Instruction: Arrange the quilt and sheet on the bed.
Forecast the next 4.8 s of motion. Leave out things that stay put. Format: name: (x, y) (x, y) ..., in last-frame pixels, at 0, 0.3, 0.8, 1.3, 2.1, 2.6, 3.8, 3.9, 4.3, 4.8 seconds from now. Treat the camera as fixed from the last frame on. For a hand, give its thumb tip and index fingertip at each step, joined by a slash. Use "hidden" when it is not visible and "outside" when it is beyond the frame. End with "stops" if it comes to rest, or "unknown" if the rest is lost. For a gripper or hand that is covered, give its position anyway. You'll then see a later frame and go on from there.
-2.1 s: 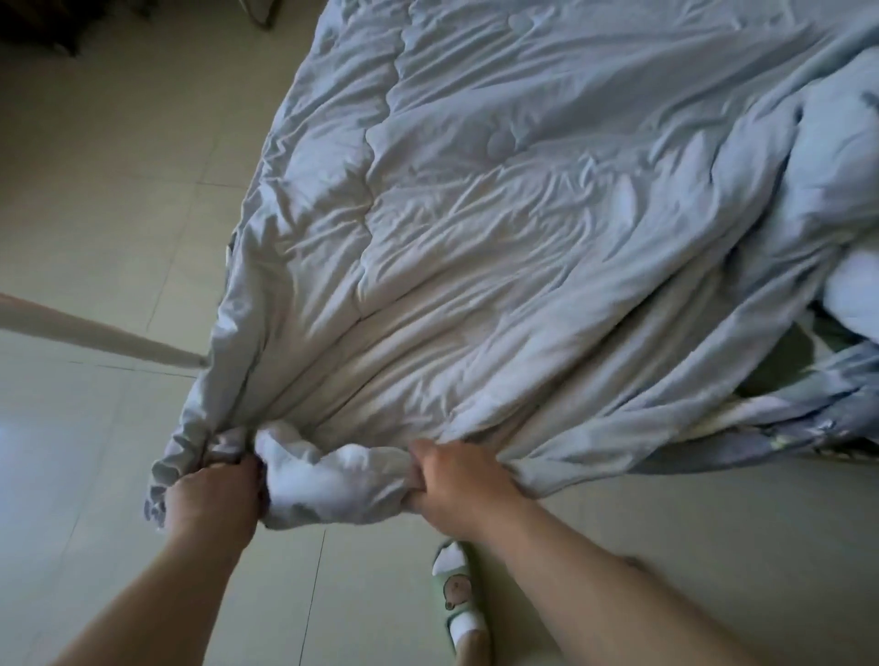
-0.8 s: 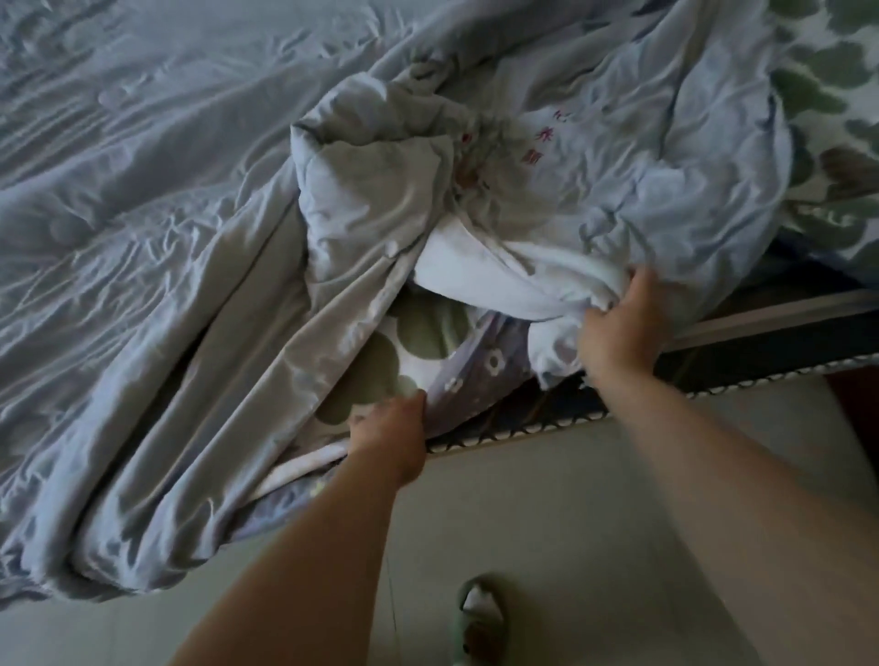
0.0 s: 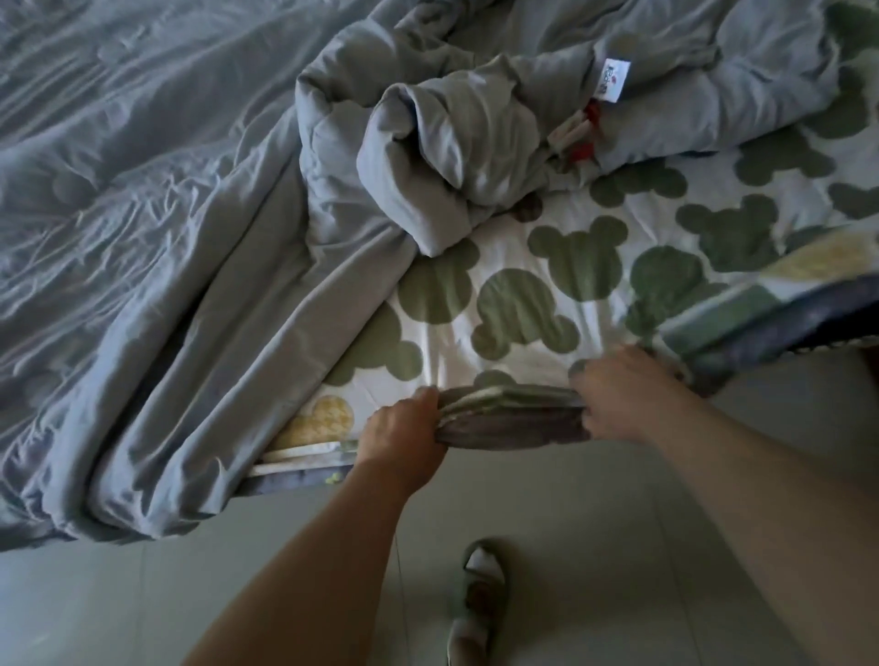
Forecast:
grey quilt: (261, 192) (261, 192) (261, 192) (261, 192) (261, 192) (203, 199) (381, 247) (412, 247) (513, 220) (513, 220)
white sheet with green mouse-head pattern: (591, 282) (602, 319) (615, 311) (598, 316) (556, 312) (556, 312) (859, 281) outside outside outside
left hand: (439, 420)/(436, 401) (449, 454)/(453, 453) (482, 457)/(447, 392) (430, 416)/(432, 378) (332, 366)/(284, 300) (358, 452)/(347, 471) (570, 461)/(554, 470) (638, 435)/(623, 438) (701, 413)/(678, 363) (855, 374)/(846, 322)
right hand: (576, 418)/(580, 388) (605, 432)/(600, 441) (511, 465)/(492, 368) (515, 414)/(505, 380) (485, 385)/(481, 377) (383, 326)/(371, 313) (611, 470)/(608, 463) (669, 454)/(659, 434) (796, 394)/(804, 358) outside

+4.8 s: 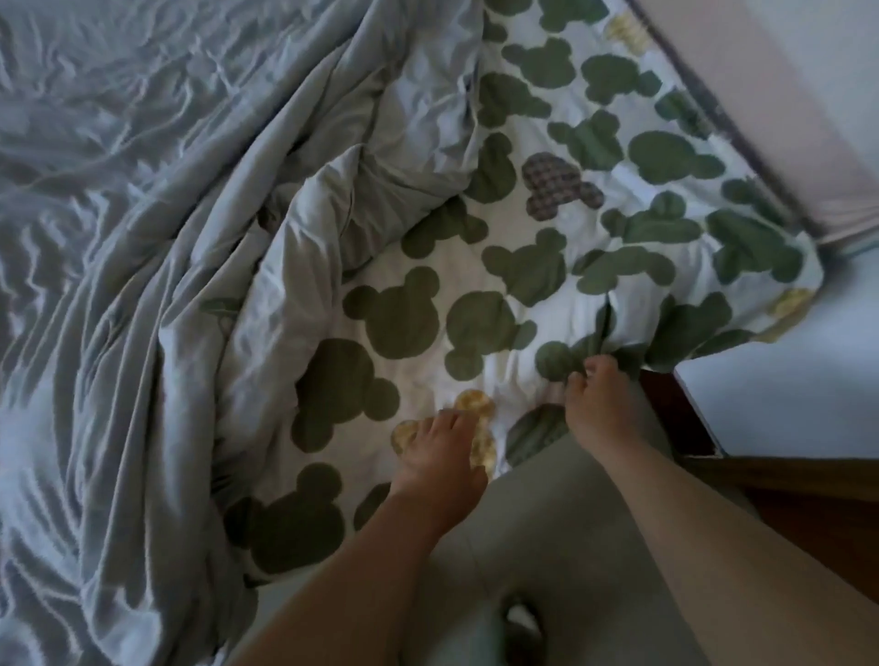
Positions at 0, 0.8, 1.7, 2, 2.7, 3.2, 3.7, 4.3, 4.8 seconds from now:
grey quilt: (165, 233) (165, 233) (165, 233) (165, 169) (140, 225) (231, 237) (351, 285) (478, 314) (509, 263)
white sheet with green mouse-head pattern: (549, 261) (519, 264) (637, 170) stops
left hand: (484, 454)/(479, 398) (599, 356)/(580, 327) (396, 344)/(338, 291) (277, 355)/(232, 339) (404, 372)/(391, 360) (520, 444)/(441, 385) (632, 471)/(603, 445) (806, 454)/(768, 433) (736, 388)/(698, 362)
right hand: (577, 369)/(582, 363) (785, 283)/(820, 281) (582, 291)/(583, 256) (473, 298)/(472, 265) (397, 270)/(405, 277) (542, 276)/(537, 272) (678, 298)/(662, 290) (750, 355)/(750, 338) (767, 329)/(779, 318)

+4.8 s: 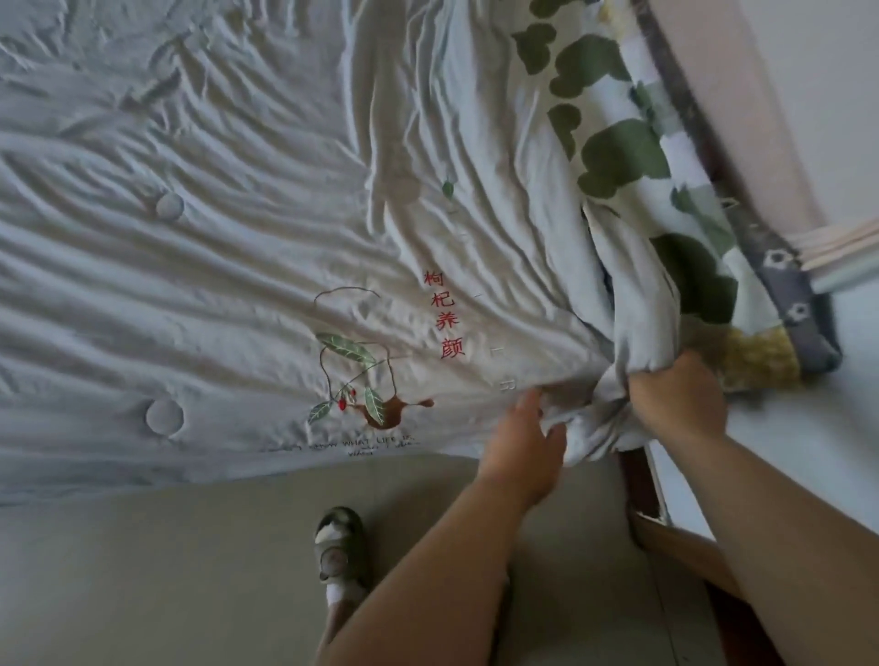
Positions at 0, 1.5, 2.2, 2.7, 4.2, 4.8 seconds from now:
grey quilt: (302, 233) (455, 136) (390, 106) (429, 131) (389, 228) (408, 257)
left hand: (561, 421)/(545, 386) (680, 213)/(689, 196) (480, 169)/(464, 134) (517, 134)/(489, 99) (499, 381)/(456, 337) (561, 429)/(512, 386)
right hand: (632, 367)/(665, 360) (753, 322)/(789, 272) (614, 125)/(627, 84) (667, 16)/(663, 9) (705, 308)/(681, 288) (771, 329)/(790, 335)

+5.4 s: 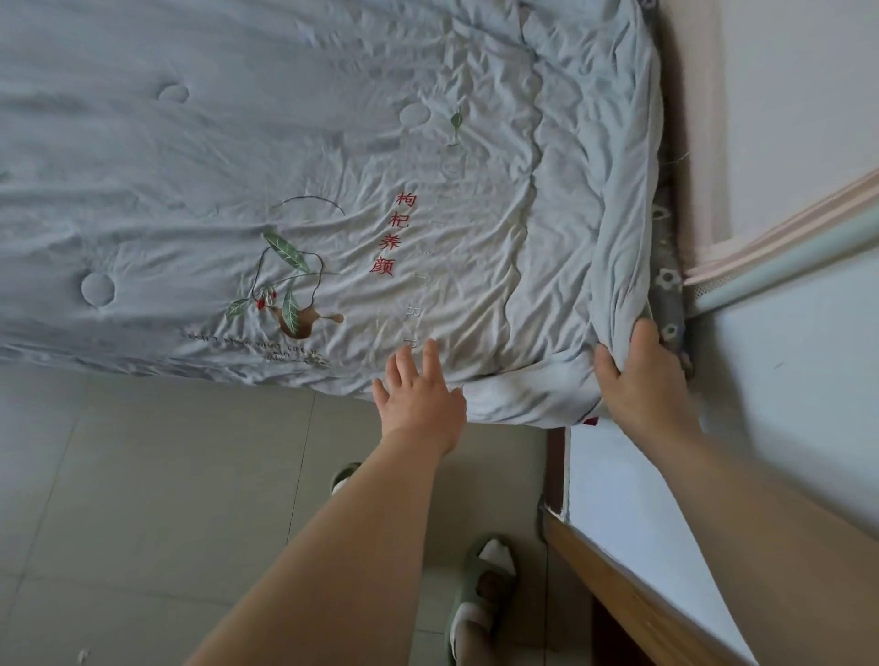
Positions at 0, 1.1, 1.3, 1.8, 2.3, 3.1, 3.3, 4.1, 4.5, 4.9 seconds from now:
grey quilt: (343, 192) (309, 152) (319, 144) (333, 91) (381, 6) outside outside outside outside outside
left hand: (452, 384)/(425, 334) (357, 267)/(349, 214) (352, 241)/(341, 199) (371, 157)/(359, 122) (426, 70)/(412, 39) (478, 38)/(459, 5) (485, 35)/(471, 6) (484, 43)/(468, 12) (480, 17)/outside outside
right hand: (604, 348)/(626, 352) (448, 286)/(437, 242) (554, 254)/(583, 226) (454, 152)/(460, 120) (481, 53)/(472, 29) outside outside outside outside outside

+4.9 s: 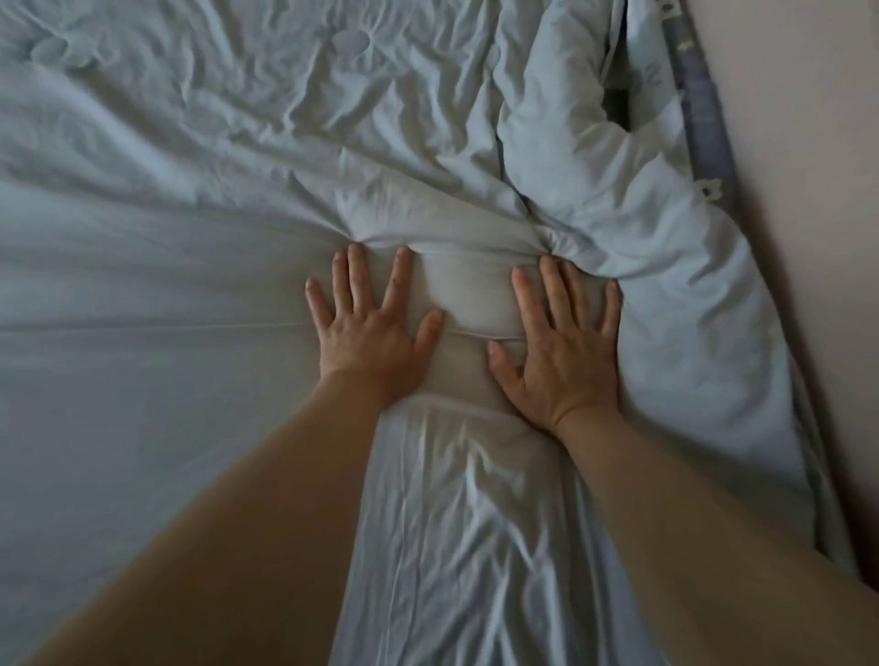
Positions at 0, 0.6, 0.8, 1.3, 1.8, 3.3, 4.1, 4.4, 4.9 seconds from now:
grey quilt: (398, 275) (403, 183) (391, 177) (383, 179) (385, 181) (436, 118) (410, 60) (404, 67) (400, 65)
left hand: (438, 309)/(402, 242) (460, 281)/(432, 212) (458, 281)/(431, 213) (456, 280)/(431, 212) (450, 285)/(433, 214) (440, 148)/(420, 87) stops
right hand: (492, 342)/(523, 272) (503, 299)/(534, 244) (591, 135)/(614, 121) (570, 166)/(601, 155) (500, 187)/(520, 127) (497, 179)/(545, 131) (558, 29)/(586, 54) (539, 62)/(595, 59) outside

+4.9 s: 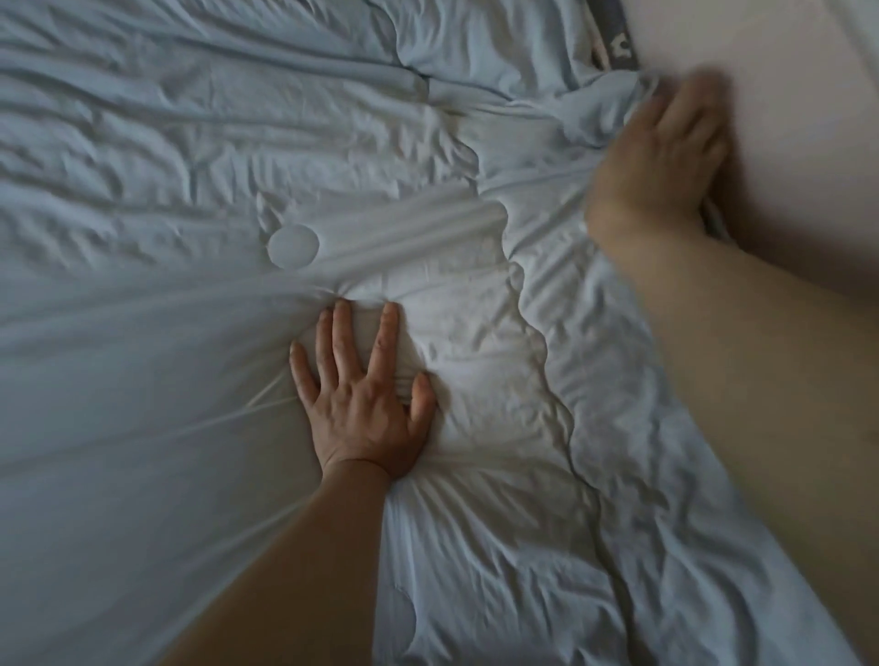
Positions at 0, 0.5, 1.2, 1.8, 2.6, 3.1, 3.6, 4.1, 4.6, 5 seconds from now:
grey quilt: (357, 288) (356, 280) (323, 222) (370, 179) (338, 138) (309, 125) (317, 140) (312, 124) (342, 93) (345, 82)
left hand: (421, 375)/(388, 303) (420, 377)/(387, 307) (405, 312)/(371, 239) (388, 227)/(355, 168) (386, 226)/(354, 171) (387, 230)/(356, 171) (386, 231)/(357, 174) (389, 225)/(357, 165) (358, 113)/(320, 64) (358, 116)/(322, 73)
right hand: (659, 122)/(683, 94) (467, 201)/(491, 124) (465, 221)/(502, 157) (466, 223)/(501, 159) (499, 50)/outside outside (463, 74)/(511, 19) (465, 72)/(509, 18) (464, 78)/(503, 21) (461, 74)/(500, 22)

